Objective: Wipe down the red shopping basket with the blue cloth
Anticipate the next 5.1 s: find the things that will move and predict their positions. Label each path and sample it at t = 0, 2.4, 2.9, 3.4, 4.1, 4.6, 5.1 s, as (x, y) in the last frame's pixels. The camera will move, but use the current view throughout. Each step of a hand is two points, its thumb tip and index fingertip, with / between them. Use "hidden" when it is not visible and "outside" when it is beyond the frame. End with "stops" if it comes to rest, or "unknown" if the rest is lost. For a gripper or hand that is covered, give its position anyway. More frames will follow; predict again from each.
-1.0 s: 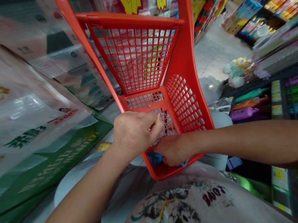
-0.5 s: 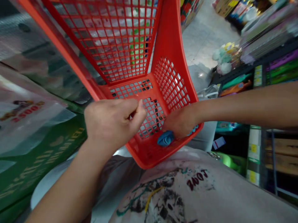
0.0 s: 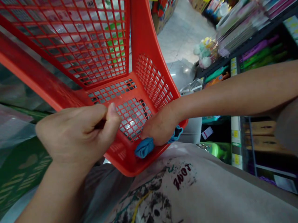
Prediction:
red shopping basket cart: (116, 84) (111, 88) (107, 89) (110, 89) (105, 82) (105, 84) (116, 99)
blue cloth: (145, 147) (71, 114) (63, 114) (79, 123) outside (6, 85) (15, 135)
left hand: (111, 109)/(97, 134) (84, 155)/(22, 127) (44, 124)/outside (37, 131)/outside (26, 129)/outside (24, 128)/outside unknown
right hand: (142, 124)/(148, 128) (79, 123)/(74, 114) (69, 121)/(50, 108) (61, 119)/(44, 111) outside outside (48, 130)/outside

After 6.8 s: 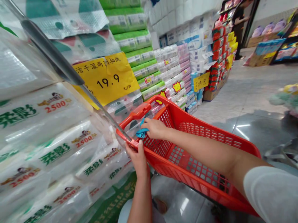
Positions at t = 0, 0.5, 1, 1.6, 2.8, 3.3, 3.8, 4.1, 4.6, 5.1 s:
red shopping basket cart: (179, 146) (178, 146) (178, 144) (177, 132) (167, 130) (168, 127) (168, 127) (166, 129) (169, 130) (171, 129)
blue cloth: (142, 131) (149, 125) (149, 124) (162, 150) (179, 149) (179, 148) (176, 142) (173, 150) (179, 147) (182, 150)
left hand: (139, 141)/(127, 140) (140, 160)/(131, 156) (144, 155)/(137, 154) (156, 157)/(149, 153) (146, 156)/(142, 145) (157, 146)/(144, 140) (157, 148)/(151, 145) (156, 149)/(152, 146) (154, 151)/(149, 147) (155, 150)/(150, 144)
right hand: (147, 131)/(142, 131) (154, 127)/(148, 125) (154, 128)/(146, 126) (171, 160)/(155, 152) (184, 158)/(176, 146) (184, 152)/(178, 140) (180, 150)/(175, 135) (178, 154)/(174, 142) (181, 152)/(181, 142) (182, 157)/(182, 147)

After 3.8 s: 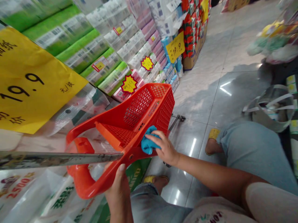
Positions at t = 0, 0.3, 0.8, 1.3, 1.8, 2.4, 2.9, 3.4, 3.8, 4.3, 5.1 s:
red shopping basket cart: (135, 127) (134, 130) (138, 129) (141, 128) (140, 130) (147, 128) (139, 125) (139, 125) (137, 126) (139, 125) (141, 126)
blue cloth: (149, 141) (150, 148) (159, 138) (165, 138) (163, 146) (161, 145) (169, 140) (167, 131) (166, 112) (171, 116) (177, 128)
left hand: (123, 162)/(119, 158) (122, 163)/(119, 159) (121, 166)/(115, 162) (121, 165)/(114, 159) (122, 165)/(112, 159) (158, 150)/(157, 145) (160, 113)/(152, 118) (158, 114)/(152, 118) (158, 116)/(152, 120) (161, 121)/(155, 126) (162, 124)/(156, 129)
right hand: (157, 146)/(146, 135) (158, 149)/(150, 140) (163, 142)/(161, 133) (166, 145)/(164, 135) (165, 154)/(163, 143) (164, 150)/(162, 143) (168, 145)/(166, 136) (163, 134)/(165, 129) (166, 119)/(169, 110) (172, 120)/(173, 113) (178, 126)/(180, 121)

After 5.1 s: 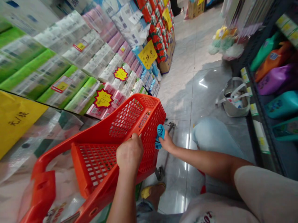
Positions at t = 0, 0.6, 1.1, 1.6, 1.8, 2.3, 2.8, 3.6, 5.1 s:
red shopping basket cart: (116, 146) (122, 147) (124, 143) (129, 145) (130, 145) (136, 152) (140, 158) (141, 162) (129, 171)
blue cloth: (160, 134) (178, 115) (185, 122) (192, 131) (196, 130) (205, 144) (212, 143) (214, 163) (147, 149)
left hand: (139, 137)/(136, 144) (142, 150)/(140, 154) (152, 148)/(146, 151) (184, 139)/(177, 142) (195, 144)/(188, 147) (207, 181)/(197, 186) (214, 200)/(202, 206) (213, 195)/(206, 204) (127, 211)/(131, 197)
right hand: (161, 133)/(162, 128) (176, 118)/(178, 113) (186, 127)/(185, 123) (191, 134)/(189, 126) (195, 136)/(193, 127) (202, 147)/(200, 138) (207, 145)/(205, 139) (205, 157)/(204, 157) (151, 148)/(149, 145)

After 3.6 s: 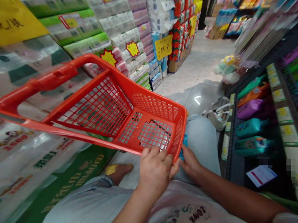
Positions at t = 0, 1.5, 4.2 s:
red shopping basket cart: (126, 118) (111, 121) hidden
blue cloth: (184, 146) (130, 123) (132, 132)
left hand: (177, 158)/(168, 164) (98, 148)/(105, 144) unknown
right hand: (179, 140)/(178, 141) (135, 123)/(133, 121) (136, 137)/(130, 137)

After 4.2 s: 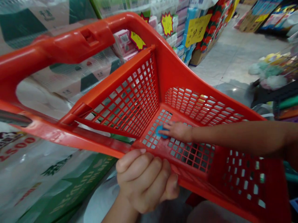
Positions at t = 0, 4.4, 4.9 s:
blue cloth: (162, 132) hidden (146, 148)

